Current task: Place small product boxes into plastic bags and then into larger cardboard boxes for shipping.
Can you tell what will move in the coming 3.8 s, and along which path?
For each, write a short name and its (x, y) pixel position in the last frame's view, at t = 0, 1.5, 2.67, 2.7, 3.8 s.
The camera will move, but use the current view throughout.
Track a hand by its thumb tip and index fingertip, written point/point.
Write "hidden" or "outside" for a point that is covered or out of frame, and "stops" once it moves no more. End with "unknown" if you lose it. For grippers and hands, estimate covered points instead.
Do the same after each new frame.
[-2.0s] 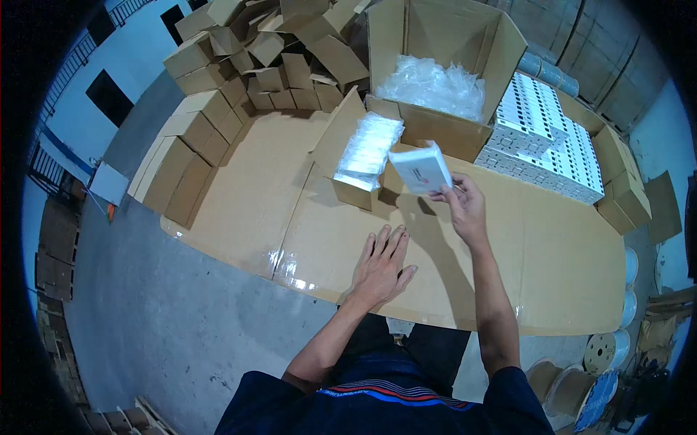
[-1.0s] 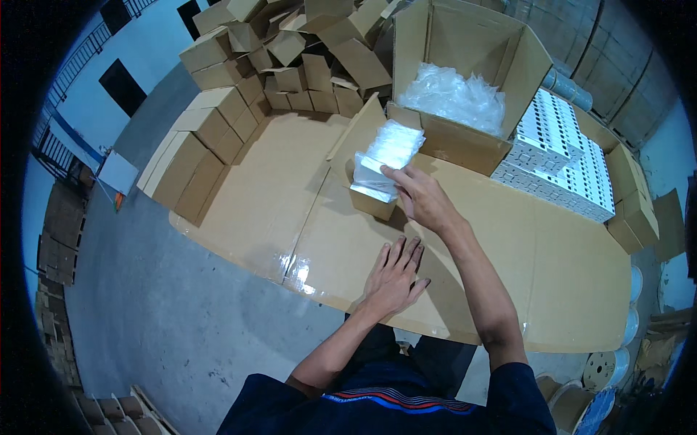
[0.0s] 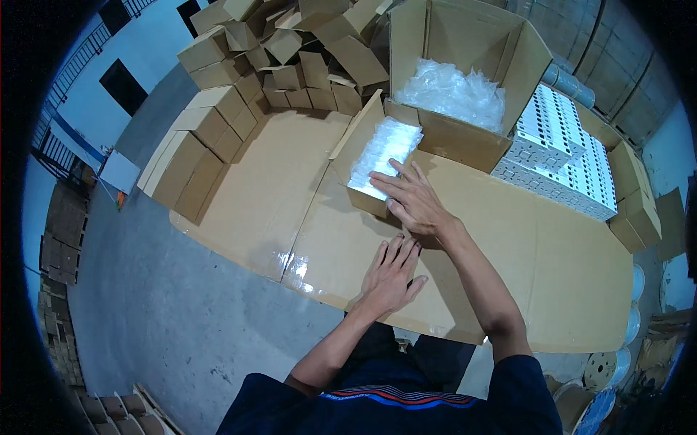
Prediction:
small cardboard box filled with bagged products: (381, 166) (437, 221) (469, 257) (469, 256) (467, 266)
right hand: (391, 205)/(373, 180) (504, 303)/(512, 285) (483, 284)/(510, 278) (484, 284)/(509, 278) (462, 296)/(477, 292)

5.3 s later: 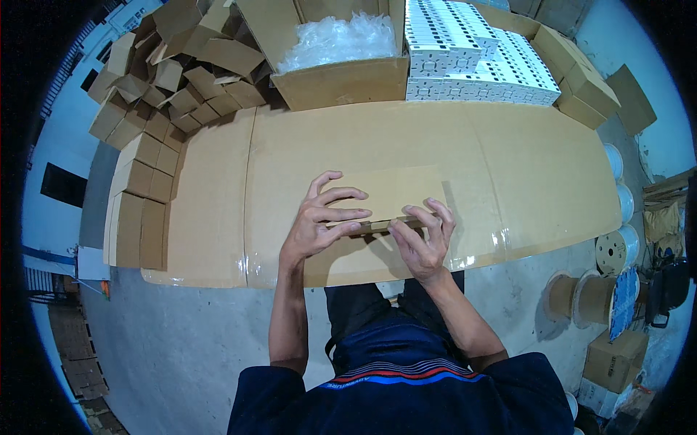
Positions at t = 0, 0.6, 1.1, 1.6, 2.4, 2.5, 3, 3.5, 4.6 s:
left hand: (360, 229)/(367, 214) (380, 233)/(377, 212) (380, 224)/(376, 211) (379, 226)/(388, 191) (382, 221)/(400, 195) (382, 224)/(400, 198) (383, 233)/(400, 203) (383, 232)/(397, 196) (383, 231)/(400, 202)
right hand: (395, 230)/(396, 224) (393, 225)/(392, 216) (393, 224)/(393, 214) (393, 224)/(392, 214) (392, 219)/(394, 213) (401, 214)/(404, 208) (428, 215)/(434, 202) (439, 216)/(443, 204) (433, 219)/(436, 209)

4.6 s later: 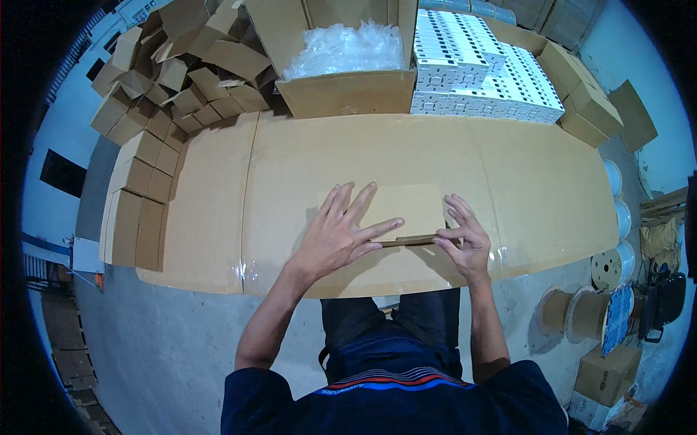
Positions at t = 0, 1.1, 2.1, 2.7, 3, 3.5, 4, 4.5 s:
small cardboard box filled with bagged products: (388, 214) (369, 213) (333, 207) (169, 219) (121, 219) (89, 200) (86, 232) (94, 236)
left hand: (384, 247)/(403, 220) (336, 242)/(342, 226) (291, 254)/(257, 216) (155, 279)/(120, 275) (113, 267)/(87, 273) (83, 229)/(64, 236) (84, 255)/(70, 261) (89, 260)/(77, 262)
right hand: (435, 236)/(438, 226) (398, 245)/(389, 209) (418, 231)/(432, 196) (411, 266)/(417, 235) (411, 266)/(416, 237) (394, 251)/(402, 226) (357, 253)/(373, 228) (343, 253)/(364, 231)

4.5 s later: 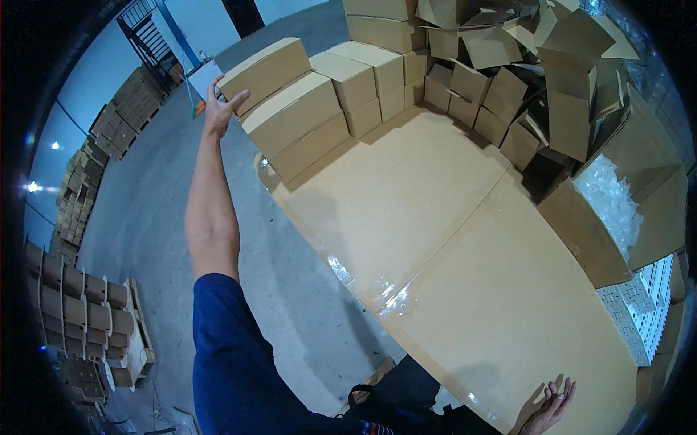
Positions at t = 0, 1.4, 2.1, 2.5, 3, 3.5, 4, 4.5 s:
small cardboard box filled with bagged products: (265, 74) (274, 63) stops
small empty cardboard box: (449, 10) (449, 10) (449, 10) (449, 10) outside hidden (566, 80) (553, 273)
left hand: (249, 92)/(227, 76) (248, 72)/(241, 52) outside outside unknown
right hand: (562, 394)/(572, 382) (577, 401)/(585, 389) (600, 390)/(605, 378) (614, 373)/(616, 363) (622, 379)/(618, 369) (601, 398)/(614, 387) (607, 404)/(622, 386) (627, 345)/(652, 314)

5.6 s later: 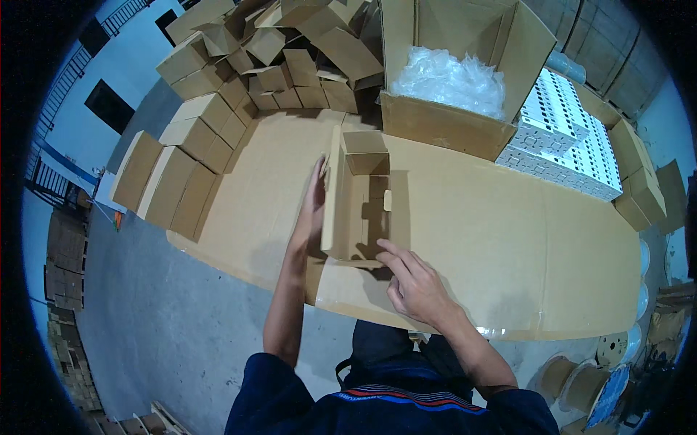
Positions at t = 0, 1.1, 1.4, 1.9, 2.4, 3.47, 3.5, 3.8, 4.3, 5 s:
small empty cardboard box: (358, 204) (368, 171) (371, 155) (376, 152) (371, 138) stops
small white product box with logo: hidden hidden hidden hidden hidden (613, 116) (613, 116) (613, 116) (606, 117) (618, 157)
left hand: (338, 192)/(322, 164) (400, 232)/(343, 210) (404, 213)/(350, 191) (412, 205)/(357, 184) (475, 251)/(475, 225) (539, 182)/(537, 170) (538, 182)/(535, 170) (539, 180)/(535, 169) (537, 181)/(534, 170) (532, 206)/(534, 191)
right hand: (399, 280)/(383, 259) (451, 229)/(449, 198) (480, 238)/(482, 211) (479, 238)/(479, 216) (495, 234)/(495, 216) (616, 105)/(614, 98) (615, 104)/(612, 98) (611, 113)/(611, 108) (604, 123)/(606, 113) (620, 162)/(623, 152)

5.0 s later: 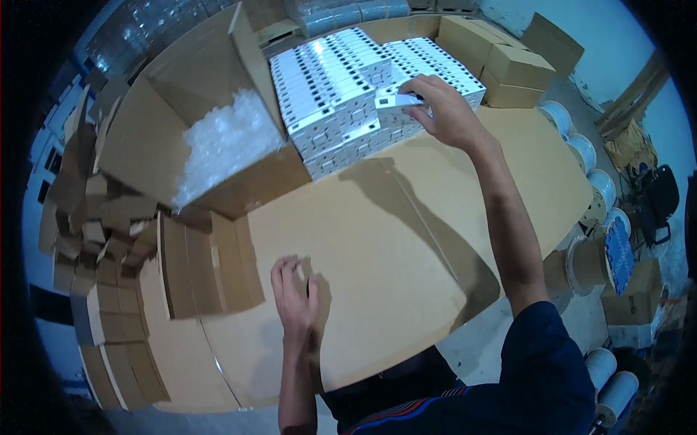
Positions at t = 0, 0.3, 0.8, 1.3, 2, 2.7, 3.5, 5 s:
small white product box with logo: (399, 108) (323, 238) (283, 261) (294, 238) (305, 237) (307, 231) stops
left hand: (311, 279)/(300, 262) (282, 280)/(279, 267) (249, 281)/(259, 264) (275, 275)/(256, 253) (282, 273)/(272, 258) (221, 267)/(207, 249) (188, 128)/(187, 125) (174, 137)/(189, 128)
right hand: (408, 111)/(404, 94) (331, 244)/(321, 231) (284, 287)/(272, 276) (304, 252)/(306, 242) (313, 257)/(317, 245) (326, 299)/(317, 280) (342, 283)/(332, 263) (352, 282)/(340, 265)

